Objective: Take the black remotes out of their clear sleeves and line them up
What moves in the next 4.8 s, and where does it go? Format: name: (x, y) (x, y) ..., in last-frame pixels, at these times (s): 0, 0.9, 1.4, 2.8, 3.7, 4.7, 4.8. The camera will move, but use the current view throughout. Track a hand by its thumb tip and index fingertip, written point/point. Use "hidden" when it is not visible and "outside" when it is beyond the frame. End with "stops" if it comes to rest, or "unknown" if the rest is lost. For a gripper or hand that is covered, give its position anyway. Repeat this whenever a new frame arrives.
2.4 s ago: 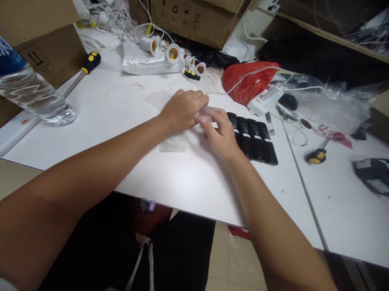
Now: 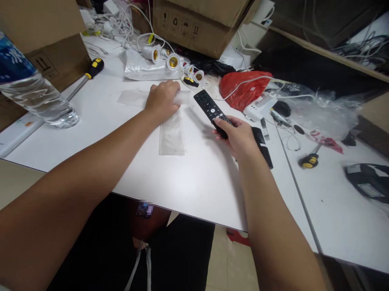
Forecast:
black remote control: (213, 113) (203, 126) (210, 133) (215, 105) (212, 110) (209, 108) (208, 110)
clear plastic sleeve: (152, 99) (161, 104) (171, 104) (201, 73) (199, 84) (191, 93) (191, 94)
left hand: (175, 102)/(181, 95) (192, 118)/(201, 119) (203, 129)/(219, 126) (218, 122)/(212, 114) (218, 102)/(209, 110) (205, 90)/(203, 101) (204, 91)/(202, 101)
right hand: (215, 120)/(218, 120) (208, 128)/(204, 122) (209, 129)/(207, 124) (218, 118)/(225, 119) (224, 109)/(220, 117) (237, 103)/(227, 114) (237, 103)/(227, 115)

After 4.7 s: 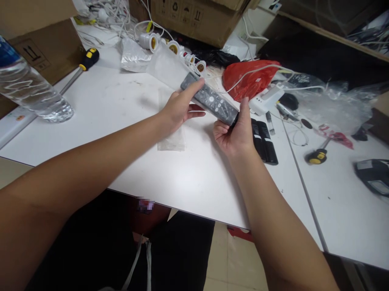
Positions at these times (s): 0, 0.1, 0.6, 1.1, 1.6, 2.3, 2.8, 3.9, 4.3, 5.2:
left hand: (206, 79)/(204, 92) (205, 80)/(203, 93) (207, 77)/(206, 93) (205, 82)/(203, 94) (208, 82)/(205, 93) (216, 85)/(215, 96) (217, 87)/(215, 96) (216, 86)/(214, 98) stops
right hand: (241, 93)/(230, 106) (241, 93)/(229, 107) (238, 98)/(229, 110) (240, 99)/(230, 112) (238, 105)/(233, 112) stops

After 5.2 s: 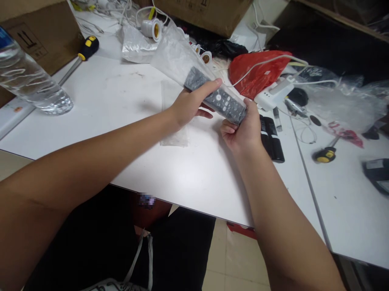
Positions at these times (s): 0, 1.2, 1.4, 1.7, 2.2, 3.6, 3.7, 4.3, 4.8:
black remote control: (216, 95) (219, 96) (218, 94) (209, 87) (208, 84) (200, 78) (200, 77) (200, 80) (195, 81)
clear plastic sleeve: (197, 75) (202, 81) (205, 85) (199, 81) (197, 80) (195, 75) (196, 75) (198, 79) (193, 80)
left hand: (225, 78)/(220, 92) (215, 65)/(214, 84) (206, 71)/(209, 83) (194, 67)/(195, 76) (194, 64)/(194, 74) (185, 47)/(187, 58) (183, 48)/(185, 58) (185, 54)/(189, 62) (186, 59)/(192, 67)
right hand: (245, 96)/(240, 107) (241, 99)/(241, 111) (240, 99)/(241, 110) (248, 90)/(242, 104) (240, 92)/(242, 99) (230, 94)/(236, 100) (229, 96)/(237, 100) (228, 99)/(230, 99) (224, 97)/(225, 102)

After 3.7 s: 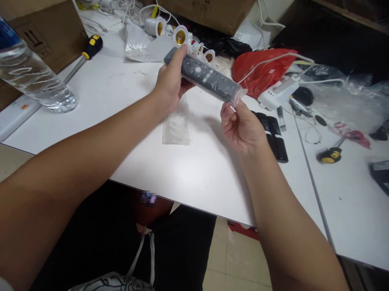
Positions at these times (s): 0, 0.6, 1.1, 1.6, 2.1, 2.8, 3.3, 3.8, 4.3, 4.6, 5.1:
black remote control: (203, 75) (203, 78) (198, 79) (196, 82) (198, 87) (196, 87) (196, 88) stops
clear plastic sleeve: (199, 73) (201, 77) (197, 78) (194, 81) (197, 85) (195, 86) stops
left hand: (187, 46)/(188, 56) (188, 52)/(192, 60) (189, 57)/(195, 65) (189, 61)/(191, 69) (197, 63)/(200, 74) (195, 64)/(197, 75) (194, 65)/(197, 77) (195, 65)/(196, 76) (194, 65)/(194, 77) stops
right hand: (232, 94)/(240, 98) (231, 98)/(234, 98) (228, 96)/(229, 100) (227, 102)/(234, 105) (150, 200)/(156, 191) (145, 191)/(151, 183) (147, 200)/(152, 191) (148, 187)/(156, 181) (149, 202)/(155, 192) (150, 197)/(156, 190) (144, 192)/(151, 192)

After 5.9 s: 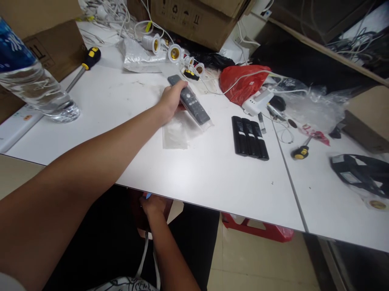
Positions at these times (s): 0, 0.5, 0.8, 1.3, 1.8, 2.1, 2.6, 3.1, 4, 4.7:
black remote control: (189, 99) (194, 97) (194, 95) (191, 95) (192, 102) (191, 95) (189, 98) (195, 98) (195, 96) (198, 94)
clear plastic sleeve: (188, 98) (193, 97) (194, 95) (193, 97) (193, 106) (193, 100) (195, 110) (197, 107) (198, 104) (200, 102)
left hand: (189, 79)/(187, 88) (192, 74)/(193, 86) (194, 72)/(192, 85) (181, 64)/(187, 75) (187, 76)/(196, 80) (188, 67)/(196, 73) (190, 81)/(197, 76) (197, 75)/(202, 80) (198, 70)/(200, 82) (200, 71)/(201, 82)
right hand: (141, 196)/(149, 194) (221, 144)/(213, 144) (209, 110)/(208, 119) (211, 120)/(207, 117) (202, 125)/(202, 132) (200, 126)/(199, 130) (209, 117)/(195, 127) (202, 127)/(202, 132) (202, 126)/(204, 136) (202, 125)/(201, 133)

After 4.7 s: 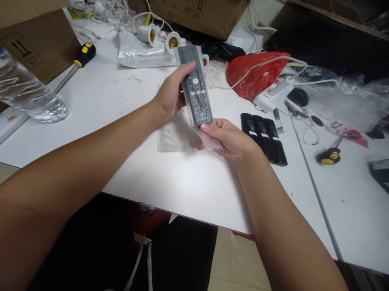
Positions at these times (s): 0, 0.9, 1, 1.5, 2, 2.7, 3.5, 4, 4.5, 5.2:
black remote control: (196, 86) (196, 85) (196, 86) (195, 86) (194, 86) (193, 87) (193, 85) (164, 75) (144, 76) (109, 78)
clear plastic sleeve: (198, 96) (198, 95) (198, 96) (197, 96) (196, 96) (196, 97) (196, 94) (176, 82) (145, 91) (93, 106)
left hand: (198, 58)/(200, 73) (197, 58)/(199, 72) (196, 59)/(200, 72) (196, 60)/(201, 75) (195, 64)/(200, 76) (195, 63)/(202, 77) (191, 63)/(200, 72) (154, 61)/(160, 53) (119, 47)/(129, 71) (146, 56)/(150, 91)
right hand: (200, 124)/(200, 134) (200, 124)/(200, 133) (199, 125)/(200, 133) (199, 125)/(200, 135) (198, 126)/(200, 135) (198, 127)/(201, 135) (197, 123)/(200, 131) (195, 130)/(194, 133) (197, 124)/(192, 129) (198, 124)/(192, 128)

